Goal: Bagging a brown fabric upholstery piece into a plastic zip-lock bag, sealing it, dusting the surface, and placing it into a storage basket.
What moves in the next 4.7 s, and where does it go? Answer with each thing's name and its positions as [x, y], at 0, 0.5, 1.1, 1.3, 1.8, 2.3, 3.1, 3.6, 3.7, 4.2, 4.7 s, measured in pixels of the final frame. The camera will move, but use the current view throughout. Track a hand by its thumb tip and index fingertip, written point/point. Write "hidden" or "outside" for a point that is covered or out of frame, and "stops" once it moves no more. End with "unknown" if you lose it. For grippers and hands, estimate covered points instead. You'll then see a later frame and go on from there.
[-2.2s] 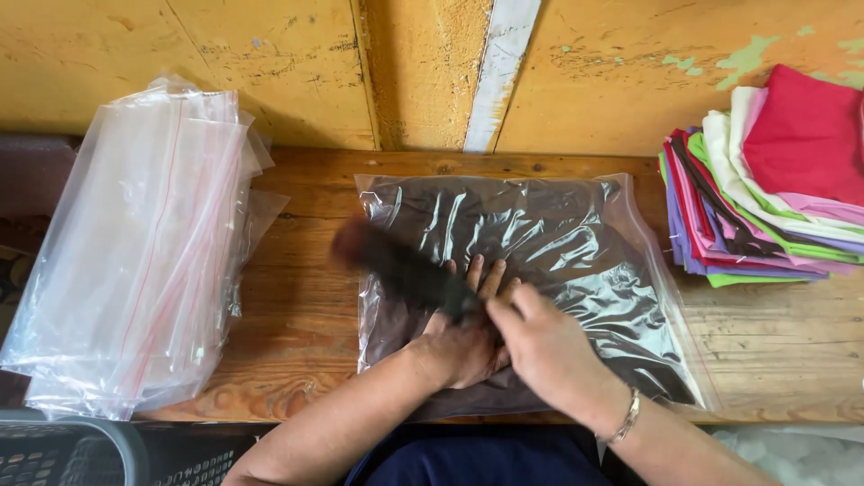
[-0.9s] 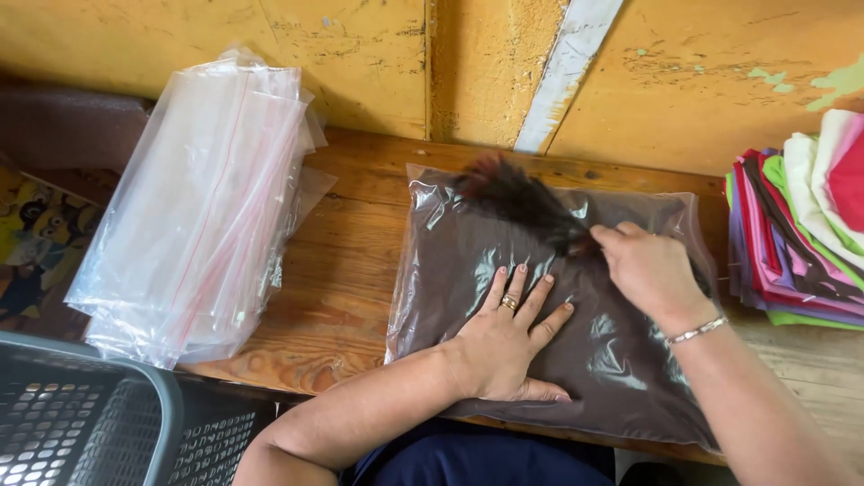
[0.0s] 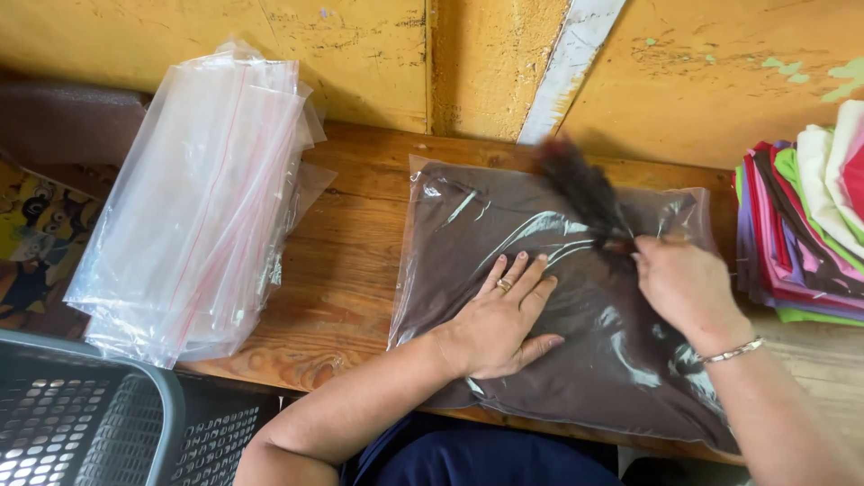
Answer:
clear zip-lock bag with brown fabric: [560, 294] [564, 290] [564, 290] [563, 291] [565, 295] [555, 286] [578, 262] [566, 259] [551, 270] [553, 274] [554, 280]
dark feather duster: [607, 229] [619, 276] [613, 268] [685, 247] [668, 236] [705, 189] [664, 237] [682, 224] [654, 208] [663, 218] [516, 202]
left hand: [559, 341]/[554, 278] [550, 318]/[535, 254] [546, 315]/[517, 236] [541, 298]/[515, 232] [478, 236]/[436, 202] [459, 228]/[449, 209] [523, 285]/[523, 248] [543, 365]/[554, 296] [520, 388]/[535, 304] [556, 355]/[558, 297] [557, 360]/[572, 307]
right hand: [638, 256]/[645, 267] [647, 335]/[648, 310] [642, 317]/[643, 317] [694, 284]/[700, 284] [675, 273]/[697, 261] [679, 232]/[685, 219] [686, 278]/[690, 273] [698, 250]/[701, 253] [665, 250]/[668, 228] [688, 240]/[682, 221] [551, 211]/[530, 190]

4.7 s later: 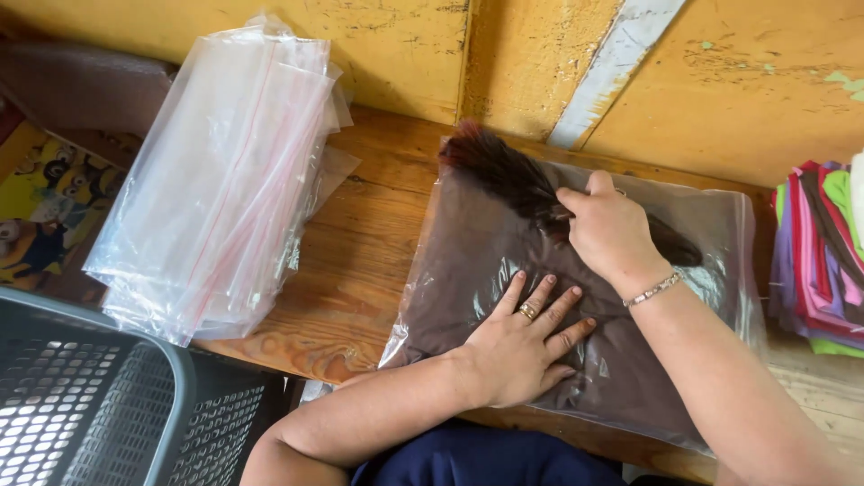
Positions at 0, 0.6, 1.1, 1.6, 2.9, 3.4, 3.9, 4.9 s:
dark feather duster: [543, 205] [525, 225] [687, 270] [685, 319] [634, 313] [687, 316] [675, 312] [596, 279]
left hand: [574, 373]/[595, 320] [582, 380]/[559, 279] [583, 375]/[559, 274] [584, 356]/[563, 278] [570, 390]/[575, 325] [559, 384]/[550, 306] [560, 382]/[547, 303] [561, 377]/[546, 298]
right hand: [580, 218]/[559, 194] [553, 259]/[557, 264] [689, 305]/[696, 290] [690, 369]/[703, 341] [665, 396]/[678, 339] [676, 395]/[699, 353] [673, 391]/[689, 348] [598, 355]/[616, 321]

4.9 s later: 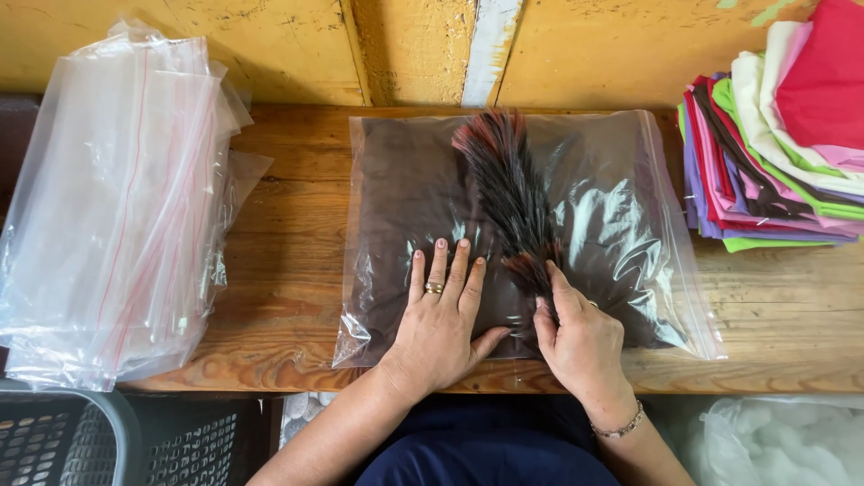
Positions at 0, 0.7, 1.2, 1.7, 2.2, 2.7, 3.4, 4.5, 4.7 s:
clear zip-lock bag with brown fabric: [516, 236] [516, 236] [516, 236] [507, 238] [502, 240] [501, 242] [508, 238] [489, 255] [487, 259]
dark feather duster: [527, 229] [525, 228] [524, 228] [623, 227] [585, 215] [544, 225] [599, 251] [621, 244] [613, 235]
left hand: [510, 331]/[481, 258] [510, 330]/[481, 258] [510, 331]/[481, 258] [508, 330]/[475, 258] [491, 346]/[444, 258] [493, 346]/[451, 256] [500, 321]/[468, 260] [494, 346]/[458, 284] [509, 360]/[460, 304]
right hand: [544, 302]/[552, 265] [542, 302]/[552, 265] [542, 303]/[552, 267] [634, 291]/[630, 258] [600, 268]/[600, 239] [568, 280]/[567, 249] [601, 324]/[612, 291] [629, 323]/[649, 325] [627, 323]/[641, 305]

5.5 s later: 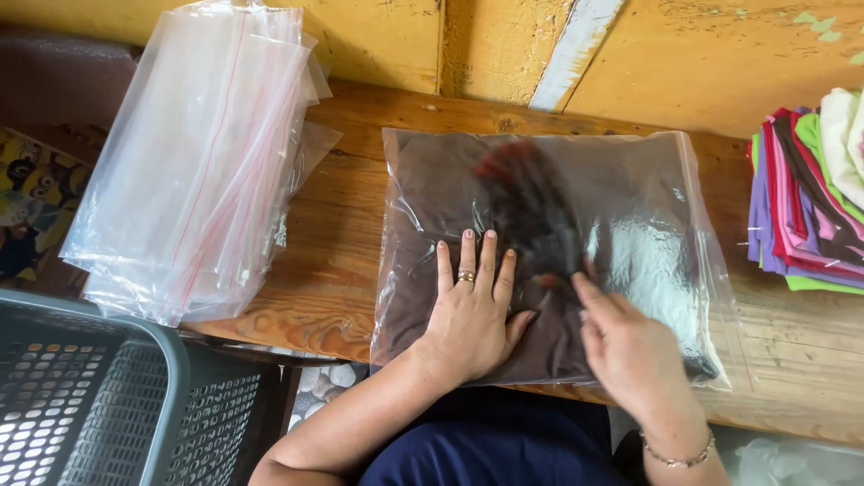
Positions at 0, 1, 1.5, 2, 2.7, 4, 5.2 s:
clear zip-lock bag with brown fabric: [547, 257] [549, 253] [531, 252] [521, 249] [524, 250] [533, 250] [534, 253]
dark feather duster: [551, 250] [571, 265] [611, 277] [602, 237] [587, 263] [532, 218] [488, 274]
left hand: [534, 317]/[511, 252] [530, 311]/[508, 249] [504, 300]/[490, 238] [513, 312]/[510, 254] [525, 318]/[518, 261] [503, 356]/[472, 238] [507, 337]/[477, 240]
right hand: [586, 318]/[574, 277] [599, 338]/[590, 296] [631, 361]/[631, 321] [631, 309]/[628, 273] [607, 329]/[604, 297] [559, 278]/[553, 237] [527, 337]/[508, 316]

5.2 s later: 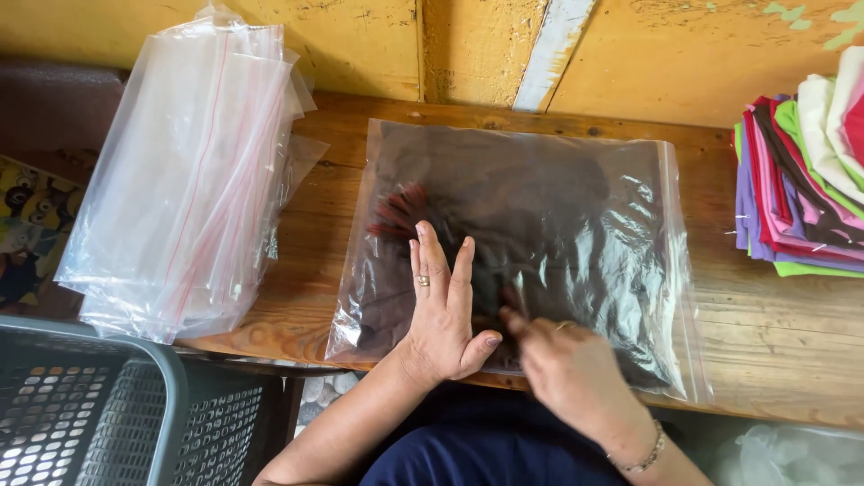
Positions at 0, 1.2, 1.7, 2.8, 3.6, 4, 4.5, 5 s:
dark feather duster: [479, 277] [550, 240] [590, 256] [655, 236] [529, 264] [662, 236] [647, 234] [499, 252]
left hand: [496, 339]/[463, 244] [500, 340]/[472, 245] [508, 299]/[467, 237] [510, 304]/[476, 244] [510, 305]/[480, 245] [512, 305]/[481, 241] [513, 303]/[481, 241] [511, 304]/[457, 223]
right hand: [521, 338]/[501, 318] [583, 305]/[575, 269] [615, 322]/[613, 290] [656, 293]/[664, 265] [571, 333]/[569, 295] [660, 288]/[668, 257] [667, 286]/[663, 259] [539, 318]/[531, 289]

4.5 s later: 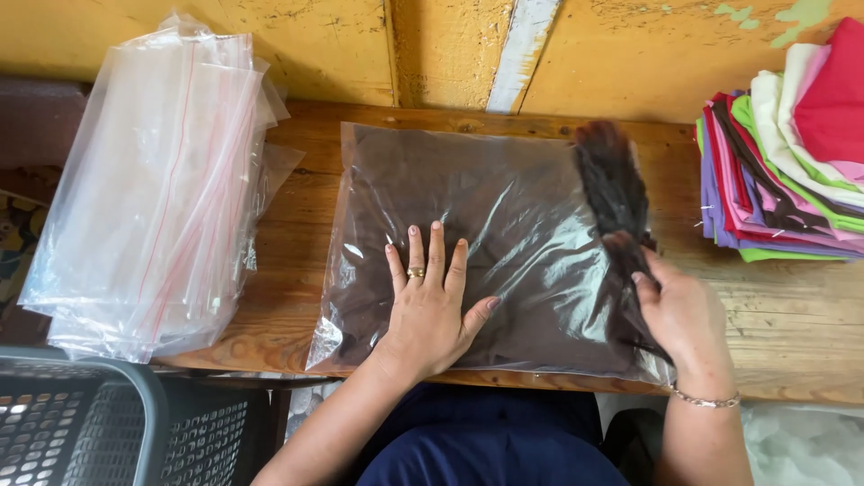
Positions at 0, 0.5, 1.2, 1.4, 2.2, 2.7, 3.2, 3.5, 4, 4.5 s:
clear zip-lock bag with brown fabric: [486, 251] [496, 252] [488, 252] [484, 254] [508, 239] [511, 236] [511, 259] [507, 259] stops
dark feather duster: [621, 227] [479, 251] [588, 227] [681, 215] [666, 145] [666, 145] [667, 213] [675, 214] [542, 198] [509, 237]
left hand: [495, 300]/[461, 241] [493, 301]/[436, 224] [499, 309]/[462, 243] [477, 291]/[440, 234] [417, 305]/[371, 266] [481, 286]/[450, 235] [469, 309]/[433, 263] [502, 309]/[473, 245] stops
right hand: [643, 276]/[638, 250] [522, 313]/[513, 285] [614, 283]/[614, 253] [657, 263]/[694, 229] [577, 187]/[593, 195] [580, 170]/[607, 134] [645, 219]/[675, 205] [676, 250]/[687, 254] [580, 226]/[566, 206] [564, 263]/[538, 235]

